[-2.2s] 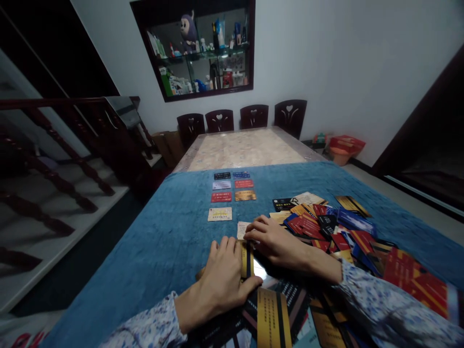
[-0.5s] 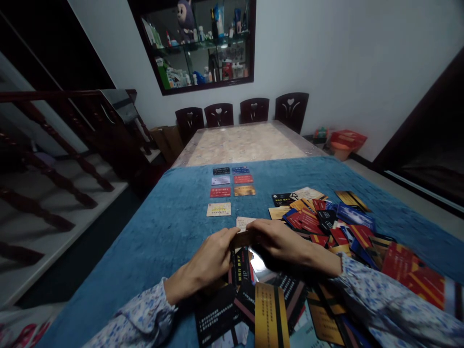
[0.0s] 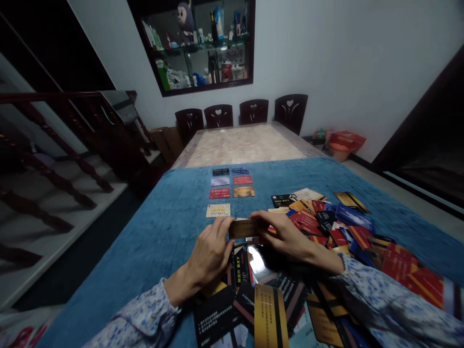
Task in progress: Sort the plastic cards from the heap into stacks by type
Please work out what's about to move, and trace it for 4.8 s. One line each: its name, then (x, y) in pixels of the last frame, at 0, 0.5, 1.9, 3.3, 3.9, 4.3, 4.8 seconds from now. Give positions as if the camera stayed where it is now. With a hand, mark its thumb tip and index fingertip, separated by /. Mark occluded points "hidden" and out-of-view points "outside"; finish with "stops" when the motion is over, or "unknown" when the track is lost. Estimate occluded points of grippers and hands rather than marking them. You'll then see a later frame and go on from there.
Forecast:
gold plastic card: (244, 228) (243, 225) (244, 192) stops
left hand: (228, 239)/(235, 220) (229, 234)/(235, 216) (234, 200)/(236, 191) (235, 198)/(235, 193) (233, 197)/(236, 195) (233, 196)/(236, 197) (250, 217)/(257, 206)
right hand: (261, 229)/(249, 224) (262, 233)/(248, 217) (255, 199)/(252, 192) (254, 196)/(252, 192) (254, 196)/(252, 192) (254, 196)/(251, 190) (266, 208)/(261, 204)

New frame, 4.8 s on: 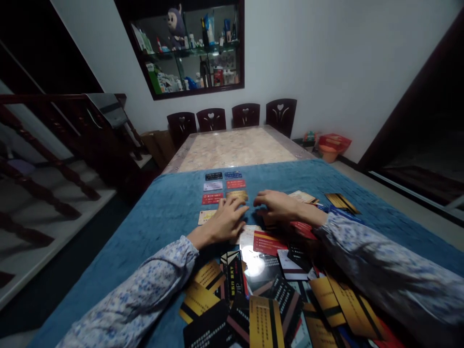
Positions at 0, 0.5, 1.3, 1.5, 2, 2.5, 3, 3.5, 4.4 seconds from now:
red plastic card: (270, 243) (266, 245) (253, 249) (255, 248) (251, 235) (251, 232) (252, 225) (250, 232) (241, 224)
left hand: (243, 223)/(250, 211) (266, 265)/(269, 246) (249, 256)/(249, 250) (249, 252)/(247, 251) (235, 237)/(243, 236) (235, 233)/(244, 233) (243, 233)/(247, 228) (241, 235)/(247, 236) (227, 229)/(229, 224)
right hand: (260, 213)/(254, 209) (273, 244)/(271, 242) (264, 257)/(259, 252) (269, 258)/(258, 249) (267, 238)/(260, 240) (265, 236)/(265, 239) (262, 223)/(257, 226) (257, 232)/(251, 233) (257, 229)/(249, 217)

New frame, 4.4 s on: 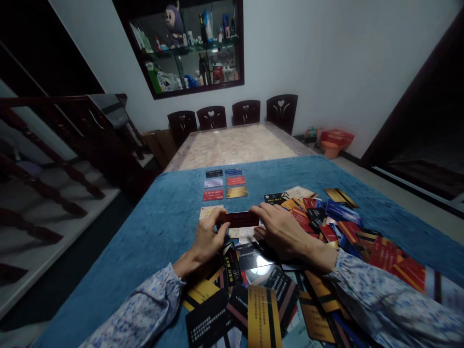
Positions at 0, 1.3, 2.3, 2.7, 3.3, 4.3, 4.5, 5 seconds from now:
red plastic card: (241, 219) (218, 200) (210, 193) stops
left hand: (226, 223)/(228, 218) (211, 209)/(215, 194) (206, 201)/(209, 196) (206, 202)/(208, 198) (205, 201)/(209, 196) (221, 210)/(226, 202) (235, 228)/(240, 218) (256, 275)/(252, 255)
right hand: (256, 224)/(248, 212) (234, 209)/(227, 194) (222, 200)/(222, 195) (223, 199)/(222, 196) (223, 197)/(221, 194) (236, 203)/(230, 196) (245, 212)/(240, 208) (265, 246)/(262, 246)

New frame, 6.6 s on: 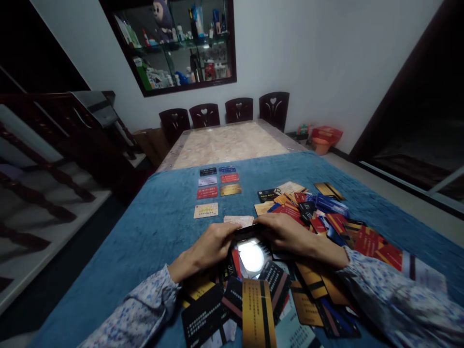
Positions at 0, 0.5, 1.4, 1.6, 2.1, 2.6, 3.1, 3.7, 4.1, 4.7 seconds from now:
black plastic card: (247, 232) (247, 227) (245, 218) (244, 216) (228, 194) (209, 172) stops
left hand: (232, 237)/(249, 231) (231, 237)/(247, 222) (229, 229)/(235, 210) (227, 225)/(234, 207) (217, 206)/(222, 187) (202, 181)/(207, 170) (201, 177)/(204, 171) stops
right hand: (267, 232)/(253, 230) (266, 229)/(252, 224) (261, 222)/(254, 211) (261, 225)/(251, 208) (244, 200)/(231, 185) (221, 178)/(214, 168) (216, 174)/(213, 168) stops

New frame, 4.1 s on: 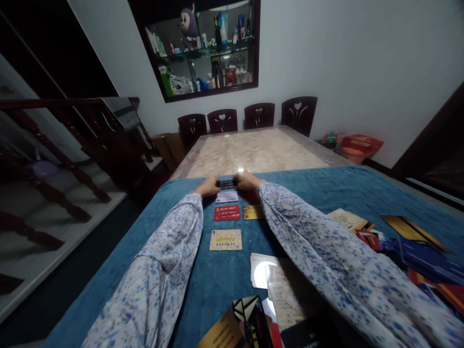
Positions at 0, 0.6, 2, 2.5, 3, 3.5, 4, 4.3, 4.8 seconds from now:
left hand: (218, 190)/(221, 187) (217, 189)/(223, 184) (216, 190)/(223, 185) (214, 188)/(220, 180) (224, 191)/(232, 183) (256, 234)/(268, 228) (297, 317)/(313, 310) (280, 299)/(286, 291) (272, 298)/(274, 294)
right hand: (237, 188)/(233, 182) (236, 188)/(232, 183) (236, 188)/(231, 182) (239, 183)/(236, 178) (262, 182)/(257, 183) (280, 223)/(273, 221) (290, 255)/(283, 254) (289, 277)/(283, 266) (293, 309)/(290, 287)

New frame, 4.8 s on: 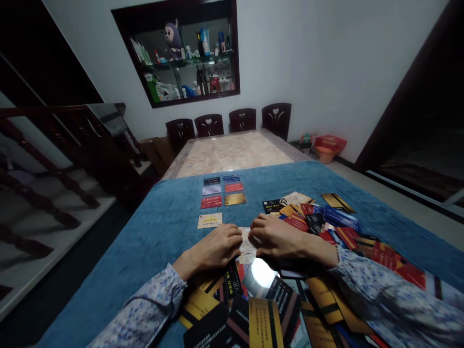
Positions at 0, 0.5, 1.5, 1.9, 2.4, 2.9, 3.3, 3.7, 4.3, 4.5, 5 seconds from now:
beige plastic card: (246, 247) (246, 240) (245, 236) (246, 235) (244, 224) (242, 223) (241, 221) (233, 219) (210, 220) stops
left hand: (241, 251)/(243, 249) (236, 247)/(234, 251) (233, 239)/(243, 235) (233, 237)/(243, 231) (227, 230)/(236, 220) (226, 228)/(232, 210) (227, 231)/(231, 213) (218, 227)/(223, 209) (200, 228)/(207, 215) stops
right hand: (254, 255)/(254, 245) (254, 259)/(254, 245) (262, 240)/(254, 236) (264, 237)/(254, 234) (256, 226)/(247, 215) (255, 226)/(248, 215) (253, 226)/(247, 214) (244, 223)/(237, 211) (222, 228)/(219, 216) (220, 230)/(220, 219) (220, 229)/(221, 220)

